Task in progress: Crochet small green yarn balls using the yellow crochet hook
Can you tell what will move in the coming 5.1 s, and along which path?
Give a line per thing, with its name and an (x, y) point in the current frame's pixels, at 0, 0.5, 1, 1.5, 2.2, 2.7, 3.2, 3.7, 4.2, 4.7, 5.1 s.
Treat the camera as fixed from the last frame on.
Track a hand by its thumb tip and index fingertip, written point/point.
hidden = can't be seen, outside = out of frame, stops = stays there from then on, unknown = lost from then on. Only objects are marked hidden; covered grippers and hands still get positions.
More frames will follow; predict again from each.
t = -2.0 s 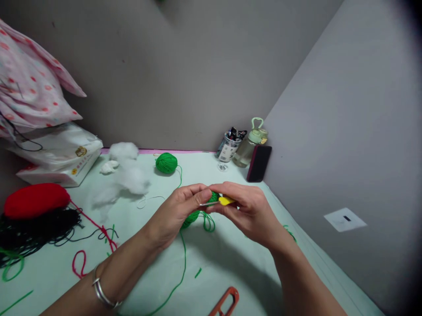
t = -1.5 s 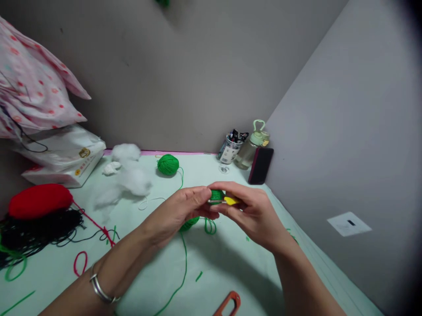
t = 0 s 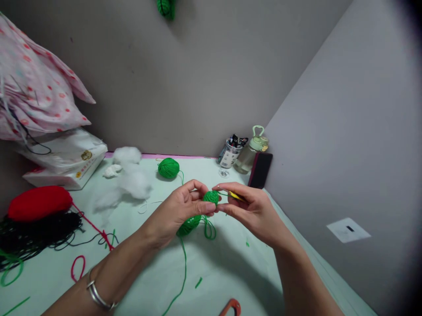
yellow crochet hook: (234, 196) (241, 192) (235, 186) (217, 201) (169, 270) (218, 212) (236, 197) (227, 195) (240, 186) (235, 188) (229, 194)
small green crocheted ball: (211, 197) (209, 203) (226, 198) (226, 179) stops
loose coil of green yarn: (190, 225) (190, 225) (190, 225) (189, 217) (176, 187) stops
green yarn working strand: (173, 301) (173, 301) (173, 301) (173, 301) (155, 268) (179, 218) (207, 205) (206, 184) (218, 192) (214, 197) (210, 193)
left hand: (221, 203)/(210, 197) (221, 208)/(218, 202) (198, 196)/(194, 196) (177, 216)/(184, 213) (178, 181)/(180, 179) (192, 191)/(187, 207) (209, 205)/(206, 213) (194, 175)/(194, 179) (211, 188)/(210, 197) (210, 190)/(206, 196) (210, 189)/(211, 195)
right hand: (219, 204)/(212, 193) (228, 196)/(223, 197) (229, 188)/(230, 194) (212, 203)/(209, 205) (172, 262)/(159, 262) (200, 212)/(200, 218) (214, 195)/(215, 198) (208, 196)/(206, 203) (223, 182)/(222, 187) (218, 188)/(221, 191) (210, 199)/(214, 202)

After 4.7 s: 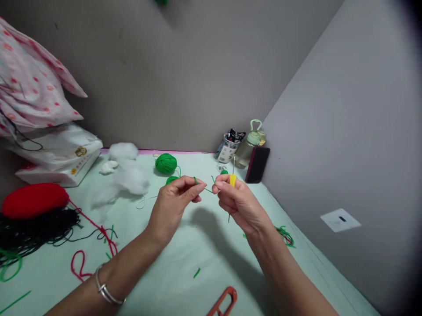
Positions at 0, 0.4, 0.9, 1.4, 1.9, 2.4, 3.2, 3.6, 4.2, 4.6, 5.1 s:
yellow crochet hook: (232, 182) (225, 188) (230, 185) (231, 184) (253, 187) (260, 219) (232, 290) (246, 232) (245, 237) (243, 253) (257, 242)
green yarn working strand: (209, 190) (205, 184) (209, 186) (211, 187) (211, 194) (211, 211) (205, 234) (208, 242) (221, 251) (218, 279) (227, 251)
left hand: (207, 184)/(203, 190) (207, 182)/(208, 189) (209, 191)/(210, 192) (210, 189)/(211, 194) (210, 189)/(208, 197) (209, 206)/(206, 215) (202, 238)/(201, 249) (203, 238)/(206, 250) (200, 235)/(194, 252) (177, 179)/(187, 210) (225, 263)/(221, 221)
right hand: (215, 182)/(218, 184) (207, 193)/(211, 196) (210, 187)/(212, 189) (211, 184)/(216, 188) (248, 168)/(232, 181) (257, 214)/(239, 213) (218, 261)/(203, 241) (230, 229)/(221, 237) (232, 232)/(218, 237) (228, 259)/(215, 265) (241, 237)/(230, 239)

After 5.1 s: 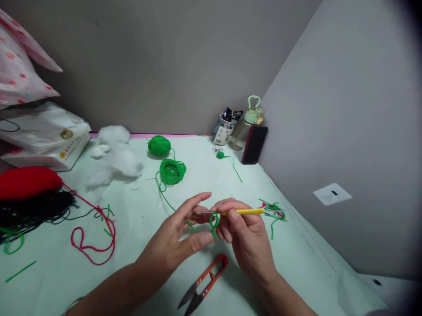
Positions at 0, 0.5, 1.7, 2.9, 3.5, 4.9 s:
yellow crochet hook: (244, 212) (239, 207) (238, 215) (233, 215) (230, 211) (226, 216)
green yarn working strand: (214, 220) (211, 218) (206, 221) (206, 221) (206, 218) (203, 228)
left hand: (212, 231)/(211, 195) (210, 226)/(206, 199) (209, 222)/(205, 203) (207, 229)/(201, 203) (207, 231)/(201, 204) (164, 178)/(169, 177)
right hand: (229, 208)/(218, 210) (227, 203)/(215, 206) (217, 212)/(209, 211) (207, 215)/(210, 214) (204, 219)/(209, 210) (207, 235)/(210, 224)

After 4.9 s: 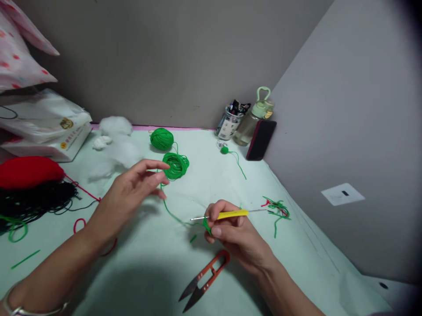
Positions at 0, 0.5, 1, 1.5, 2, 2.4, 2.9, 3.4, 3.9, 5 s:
yellow crochet hook: (232, 214) (244, 220) (243, 223) (233, 222) (229, 219) (229, 219) (231, 219) (238, 218) (237, 217) (236, 226)
green yarn working strand: (207, 226) (212, 226) (207, 215) (203, 215) (204, 217) (203, 219) (202, 218) (207, 219) (207, 219) (205, 217)
left hand: (167, 172)/(172, 171) (169, 156)/(184, 191) (206, 211)/(206, 193) (204, 210)/(202, 198) (204, 209)/(204, 198) (207, 214)/(206, 201) (204, 212)/(202, 200) (211, 226)/(203, 189) (214, 231)/(205, 194) (210, 216)/(207, 201)
right hand: (211, 233)/(214, 221) (216, 235)/(222, 225) (210, 223)/(214, 221) (208, 214)/(204, 212) (205, 217)/(205, 214) (204, 216)/(205, 213) (204, 216)/(205, 215) (210, 213)/(212, 213) (210, 214)/(211, 213) (208, 219)/(207, 219)

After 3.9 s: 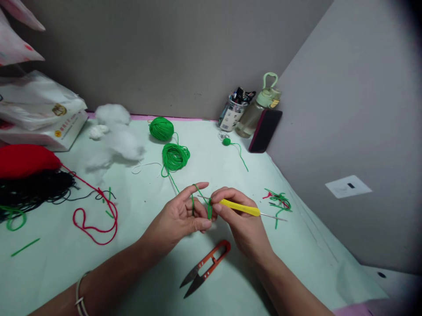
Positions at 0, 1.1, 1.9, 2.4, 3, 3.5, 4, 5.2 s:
yellow crochet hook: (240, 207) (240, 217) (239, 217) (243, 216) (266, 246) hidden hidden hidden
green yarn working strand: (209, 210) (207, 207) (206, 213) (208, 211) (221, 227) outside outside outside
left hand: (216, 221)/(207, 185) (212, 207)/(209, 192) (215, 223)/(196, 175) (211, 208)/(199, 175) (226, 237)/(202, 177) unknown
right hand: (212, 204)/(213, 203) (210, 209)/(209, 209) (207, 214)/(211, 215) (211, 211)/(215, 212) (222, 235)/(225, 229) unknown

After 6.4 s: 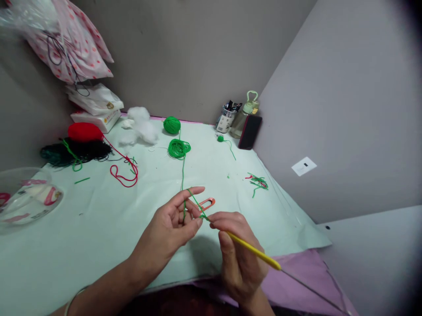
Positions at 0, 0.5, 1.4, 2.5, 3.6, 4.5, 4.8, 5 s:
yellow crochet hook: (253, 249) (253, 225) (250, 248) (253, 225) (262, 231) (243, 260) (249, 244) (229, 270)
green yarn working strand: (204, 216) (204, 218) (208, 219) (211, 220) (208, 215) (208, 215) (212, 222) (212, 220)
left hand: (207, 214)/(204, 189) (211, 215)/(212, 196) (211, 210)/(214, 202) (218, 223)/(218, 205) (213, 211)/(215, 201) (214, 210)/(215, 203) (217, 218)/(213, 197) (217, 217)/(216, 200)
right hand: (220, 233)/(209, 225) (229, 219)/(219, 220) (219, 230)/(210, 225) (225, 217)/(218, 217) (235, 222)/(224, 220) (217, 229)/(210, 220) (220, 228)/(213, 220) (215, 233)/(205, 222)

